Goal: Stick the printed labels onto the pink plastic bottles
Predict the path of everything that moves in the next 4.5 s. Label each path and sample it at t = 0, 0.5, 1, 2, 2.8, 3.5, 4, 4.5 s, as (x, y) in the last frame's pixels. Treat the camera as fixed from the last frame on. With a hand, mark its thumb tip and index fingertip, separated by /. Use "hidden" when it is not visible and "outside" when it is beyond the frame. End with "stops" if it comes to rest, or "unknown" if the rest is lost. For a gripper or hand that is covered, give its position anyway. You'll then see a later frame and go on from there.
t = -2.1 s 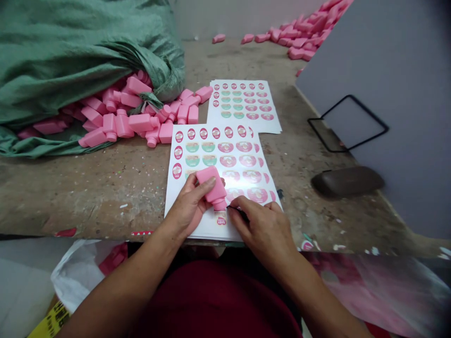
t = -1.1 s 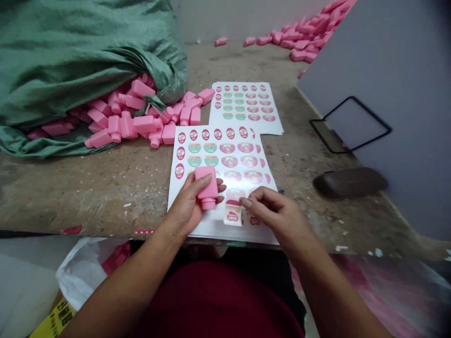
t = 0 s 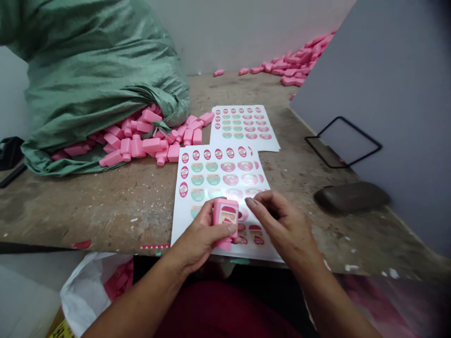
pink plastic bottle: (225, 222) (111, 284) hidden hidden hidden hidden hidden hidden
pink plastic bottle: (153, 146) (153, 146) (153, 144) (225, 208) (226, 208) (222, 205) (221, 206) (231, 215)
black tweezers: (266, 207) (271, 208) (267, 204) (265, 220) (263, 232) (264, 232) (262, 231) (277, 218)
pink and cream label: (242, 235) (242, 235) (242, 235) (242, 235) (242, 235) (242, 235) (241, 235) (240, 220)
left hand: (241, 226)/(230, 204) (126, 293)/(141, 255) (148, 149)/(156, 137) (230, 191)/(218, 185) (241, 203)/(226, 192) (236, 197)/(224, 195) (234, 197)/(224, 193) (224, 185)/(235, 192)
right hand: (243, 202)/(251, 209) (247, 203)/(252, 203) (258, 205)/(258, 208) (257, 219)/(256, 221) (252, 226)/(254, 231) (251, 226)/(252, 229) (246, 223)/(257, 233) (249, 210)/(254, 219)

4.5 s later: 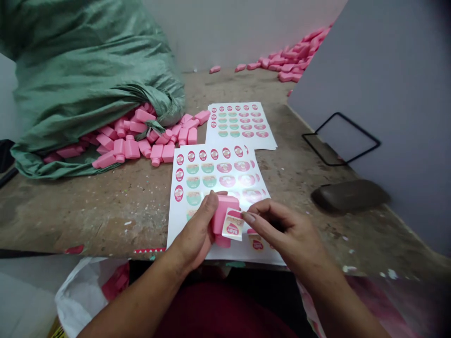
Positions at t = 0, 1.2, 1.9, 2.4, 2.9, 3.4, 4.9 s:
pink plastic bottle: (156, 154) (156, 154) (198, 176) (246, 202) (241, 200) (240, 200) (249, 222)
black tweezers: (271, 222) (262, 217) (281, 231) (279, 241) (276, 237) (278, 236) (290, 218)
pink and cream label: (256, 240) (256, 240) (256, 240) (256, 240) (256, 240) (256, 240) (254, 222)
left hand: (216, 189)/(229, 195) (129, 215)/(135, 200) unknown
right hand: (242, 214)/(248, 223) (241, 214)/(242, 217) (264, 221)/(263, 227) (268, 233)/(265, 236) (266, 227)/(264, 232) (265, 229)/(264, 233) (263, 209)/(264, 219)

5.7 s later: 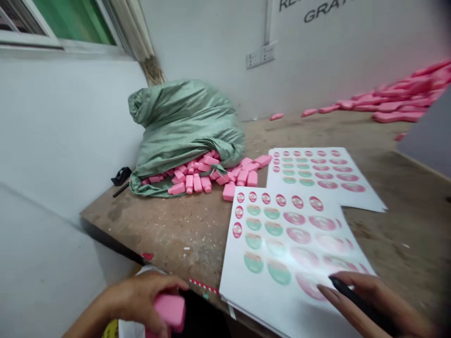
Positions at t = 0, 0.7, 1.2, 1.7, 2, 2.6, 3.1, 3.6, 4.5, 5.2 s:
pink plastic bottle: (190, 184) (243, 213) (344, 269) (359, 284) (361, 284) (357, 283) (356, 281) (374, 312) (362, 309) (241, 287)
black tweezers: outside outside outside outside outside outside outside outside outside (379, 311)
pink and cream label: outside outside outside outside outside outside outside (419, 337) (381, 311) (248, 295)

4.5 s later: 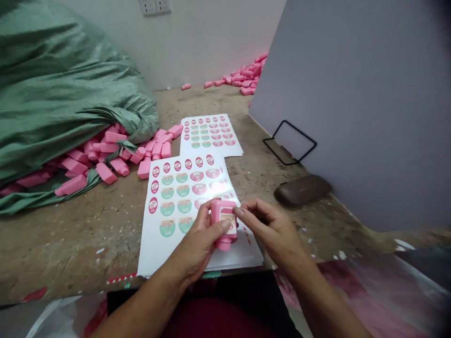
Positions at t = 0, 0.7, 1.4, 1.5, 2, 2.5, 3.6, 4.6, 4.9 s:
pink plastic bottle: (224, 223) (144, 264) hidden hidden hidden hidden hidden hidden hidden
pink plastic bottle: (144, 168) (144, 168) (144, 168) (144, 168) (144, 168) (144, 168) (143, 165) (175, 216) (181, 218)
black tweezers: (258, 217) (228, 220) (212, 262) (214, 257) outside (213, 149) (225, 160) (221, 241) (219, 242)
printed sticker sheet: (192, 207) (192, 207) (192, 211) (193, 206) (234, 43) (213, 130) (204, 136) stops
pink and cream label: (228, 221) (151, 264) hidden hidden hidden hidden hidden hidden hidden
left hand: (233, 219)/(226, 202) (145, 248)/(154, 244) (93, 280)/(103, 258) (91, 280)/(102, 258) (106, 252)/(116, 242) (112, 238)/(119, 231) (144, 166)/(140, 159) (167, 209)/(176, 204) (178, 211)/(182, 205)
right hand: (236, 209)/(240, 218) (211, 221)/(220, 219) (202, 266)/(198, 258) (203, 266)/(200, 261) (307, 8)/(312, 23) (209, 153)/(213, 149) (212, 163)/(217, 166) (209, 236)/(209, 239) (210, 237)/(210, 239)

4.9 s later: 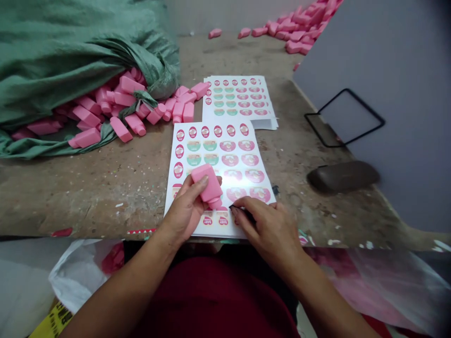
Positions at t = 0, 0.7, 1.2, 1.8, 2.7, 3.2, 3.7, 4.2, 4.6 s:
pink plastic bottle: (207, 185) (208, 186) (207, 189) (223, 203) (103, 271) hidden hidden hidden hidden
pink plastic bottle: (135, 124) (135, 124) (135, 124) (135, 124) (135, 124) (141, 132) (149, 142) (196, 186) (196, 186)
black tweezers: (245, 214) (245, 214) (275, 199) (262, 195) (245, 192) (240, 201) (236, 209) (229, 211) (232, 210)
pink and cream label: (223, 217) (223, 217) (241, 206) (227, 203) hidden hidden hidden hidden hidden
left hand: (209, 177)/(208, 172) (209, 177)/(209, 172) (212, 179)/(209, 174) (213, 176)/(232, 180) (109, 286)/(119, 248) (145, 122)/(139, 120) (152, 138)/(141, 122) (202, 180)/(197, 168) (202, 181)/(197, 169)
right hand: (236, 208)/(234, 210) (236, 207)/(237, 212) (245, 194)/(257, 207) (237, 191)/(242, 201) (225, 193)/(231, 188) unknown

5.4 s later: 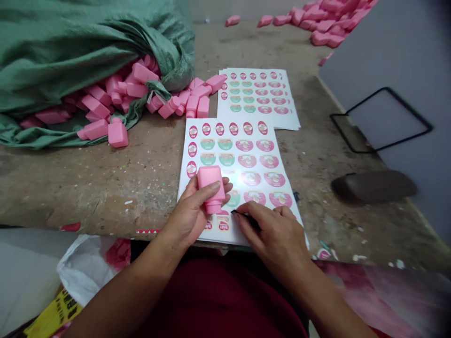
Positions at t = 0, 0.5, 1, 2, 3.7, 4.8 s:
pink plastic bottle: (211, 188) (212, 188) (211, 187) (223, 202) hidden hidden
pink plastic bottle: (118, 133) (118, 133) (118, 133) (118, 133) (98, 131) (190, 182)
black tweezers: (248, 219) (248, 219) (247, 217) (278, 201) (233, 209) (229, 212)
pink and cream label: (223, 222) (223, 222) (223, 222) (237, 209) hidden hidden
left hand: (220, 183)/(213, 171) (221, 183)/(215, 174) (218, 181)/(214, 172) (212, 174)/(222, 175) (109, 144)/(119, 135) (198, 187)/(179, 151)
right hand: (238, 213)/(239, 216) (235, 212)/(235, 215) (236, 211)/(236, 214) (245, 194)/(249, 203) (218, 209)/(215, 205) (211, 210)/(207, 182)

